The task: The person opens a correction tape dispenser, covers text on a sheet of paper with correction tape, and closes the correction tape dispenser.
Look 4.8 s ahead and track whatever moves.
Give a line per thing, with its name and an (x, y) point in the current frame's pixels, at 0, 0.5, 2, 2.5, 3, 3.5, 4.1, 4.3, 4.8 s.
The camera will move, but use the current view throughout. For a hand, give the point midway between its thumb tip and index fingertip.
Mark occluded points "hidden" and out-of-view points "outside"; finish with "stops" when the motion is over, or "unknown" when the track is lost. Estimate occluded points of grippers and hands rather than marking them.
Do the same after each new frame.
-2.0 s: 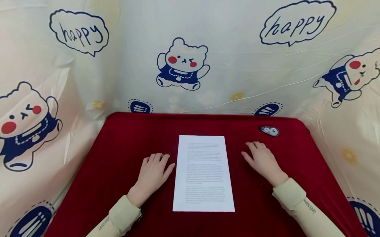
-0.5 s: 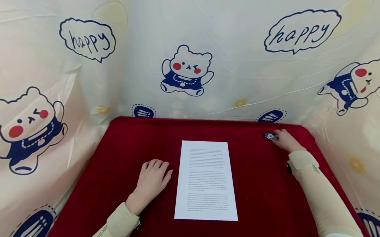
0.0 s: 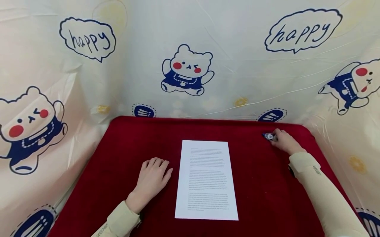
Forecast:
blue correction tape dispenser: (271, 137) (263, 142) (233, 167) (226, 169) (220, 171) (220, 174) (217, 174) (217, 173) (218, 170)
left hand: (163, 167) (163, 167) (166, 169) (167, 170) (168, 171) (172, 174) (195, 176) stops
right hand: (268, 138) (260, 143) (226, 172) (219, 172) (216, 172) (217, 176) (213, 176) (213, 176) (215, 172)

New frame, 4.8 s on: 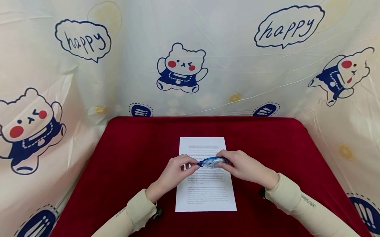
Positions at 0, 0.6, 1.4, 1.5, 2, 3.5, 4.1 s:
blue correction tape dispenser: (214, 162) (213, 162) (215, 165) (214, 164) (214, 158) (194, 139) (193, 140)
left hand: (194, 168) (199, 172) (201, 172) (198, 171) (177, 163) unknown
right hand: (211, 165) (209, 166) (206, 168) (206, 168) (206, 162) (188, 143) (187, 144)

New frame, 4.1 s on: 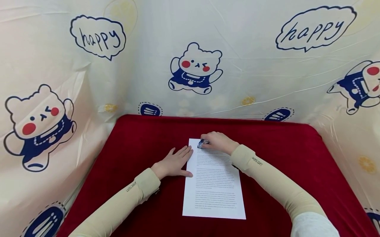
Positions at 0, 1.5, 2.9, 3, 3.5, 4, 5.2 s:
blue correction tape dispenser: (203, 143) (206, 143) (216, 144) (217, 144) (221, 144) (225, 144) (232, 145)
right hand: (196, 146) (200, 146) (211, 147) (212, 147) (216, 147) (220, 148) (227, 147)

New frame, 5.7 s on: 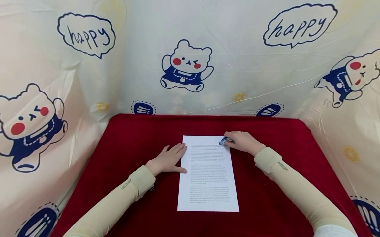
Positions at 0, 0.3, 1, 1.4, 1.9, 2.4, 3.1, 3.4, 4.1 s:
blue correction tape dispenser: (226, 141) (225, 139) (220, 140) (212, 141) (201, 141) (195, 142) (196, 143) (196, 143) (202, 143)
right hand: (219, 142) (219, 141) (214, 143) (206, 144) (195, 144) (190, 144) (189, 144) (191, 144) (195, 144)

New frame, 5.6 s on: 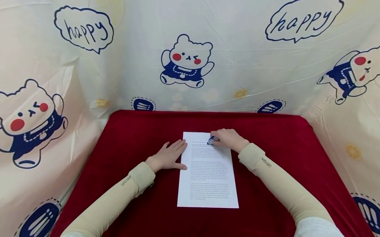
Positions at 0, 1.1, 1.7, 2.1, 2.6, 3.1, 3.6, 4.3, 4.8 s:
blue correction tape dispenser: (213, 140) (221, 141) (225, 140) (228, 141) (229, 141) (229, 142) (224, 139) (204, 140) (196, 141)
right hand: (207, 142) (215, 143) (219, 143) (222, 143) (224, 143) (224, 144) (218, 140) (198, 142) (191, 142)

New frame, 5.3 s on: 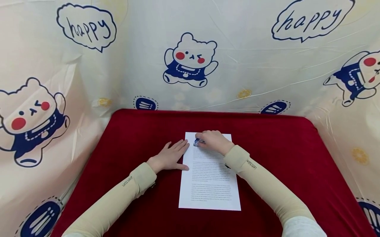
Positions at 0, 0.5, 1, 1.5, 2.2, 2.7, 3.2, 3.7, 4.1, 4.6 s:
blue correction tape dispenser: (198, 142) (201, 141) (204, 141) (209, 142) (214, 142) (218, 142) (224, 142) (225, 141) stops
right hand: (192, 143) (195, 143) (199, 143) (204, 144) (209, 144) (213, 144) (218, 145) (218, 144) stops

